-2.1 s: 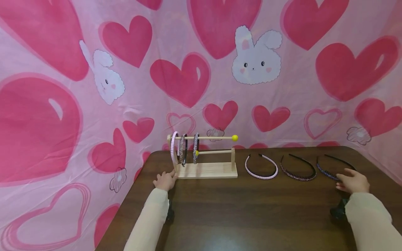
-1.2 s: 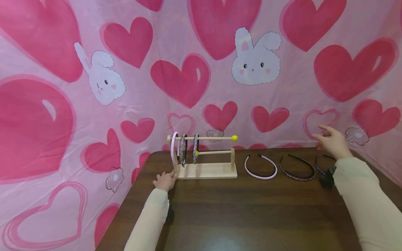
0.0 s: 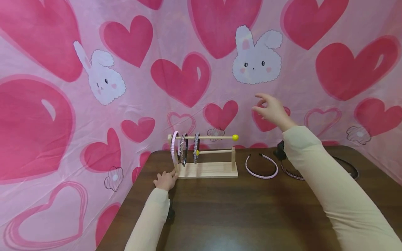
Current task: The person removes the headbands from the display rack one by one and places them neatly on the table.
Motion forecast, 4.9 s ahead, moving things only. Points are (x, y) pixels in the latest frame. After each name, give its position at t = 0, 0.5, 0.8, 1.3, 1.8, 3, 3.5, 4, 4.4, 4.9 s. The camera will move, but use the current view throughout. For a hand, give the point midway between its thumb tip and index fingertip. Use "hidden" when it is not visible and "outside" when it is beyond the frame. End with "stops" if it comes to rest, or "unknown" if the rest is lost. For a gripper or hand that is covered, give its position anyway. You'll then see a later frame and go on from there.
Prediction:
black toothed headband with silver rhinestones: (197, 148) (197, 148) (197, 148) (197, 148) (197, 148) (198, 148) (203, 141) (212, 135) (224, 131) (240, 129)
right hand: (255, 101) (232, 104) (218, 108) (202, 121) (194, 133) (193, 138) (202, 131) (216, 124) (231, 121) (249, 120)

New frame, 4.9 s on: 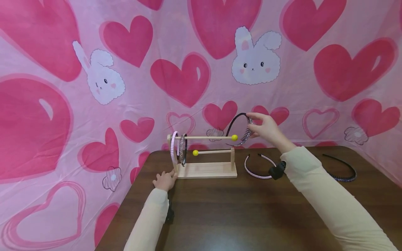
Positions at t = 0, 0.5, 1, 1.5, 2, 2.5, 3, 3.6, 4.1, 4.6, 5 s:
black toothed headband with silver rhinestones: (239, 130) (254, 135) (263, 152) (268, 166) (274, 182) (279, 195) (281, 200) (279, 202) (272, 202) stops
right hand: (248, 120) (265, 126) (273, 144) (280, 159) (285, 178) (296, 198) (292, 212) (284, 220) (281, 208) (278, 181) (270, 160)

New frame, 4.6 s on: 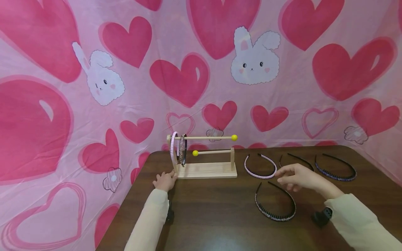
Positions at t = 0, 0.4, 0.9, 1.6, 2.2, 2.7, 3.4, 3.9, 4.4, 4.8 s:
black toothed headband with champagne rhinestones: (183, 150) (183, 150) (183, 150) (183, 150) (183, 150) (183, 150) (183, 150) (183, 150) (186, 147) (188, 138)
right hand: (278, 181) (270, 160) (253, 141) (231, 126) (210, 123) (195, 131) (181, 139) (178, 141) (182, 138) (186, 131)

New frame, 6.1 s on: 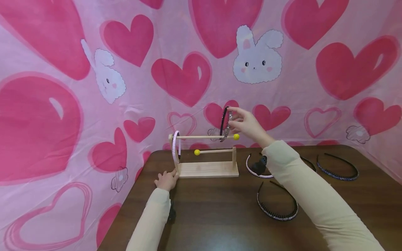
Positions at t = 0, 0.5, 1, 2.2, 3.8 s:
black toothed headband with champagne rhinestones: (226, 124) (245, 125) (263, 131) (308, 164) hidden
right hand: (228, 115) (249, 117) (270, 122) (315, 155) unknown

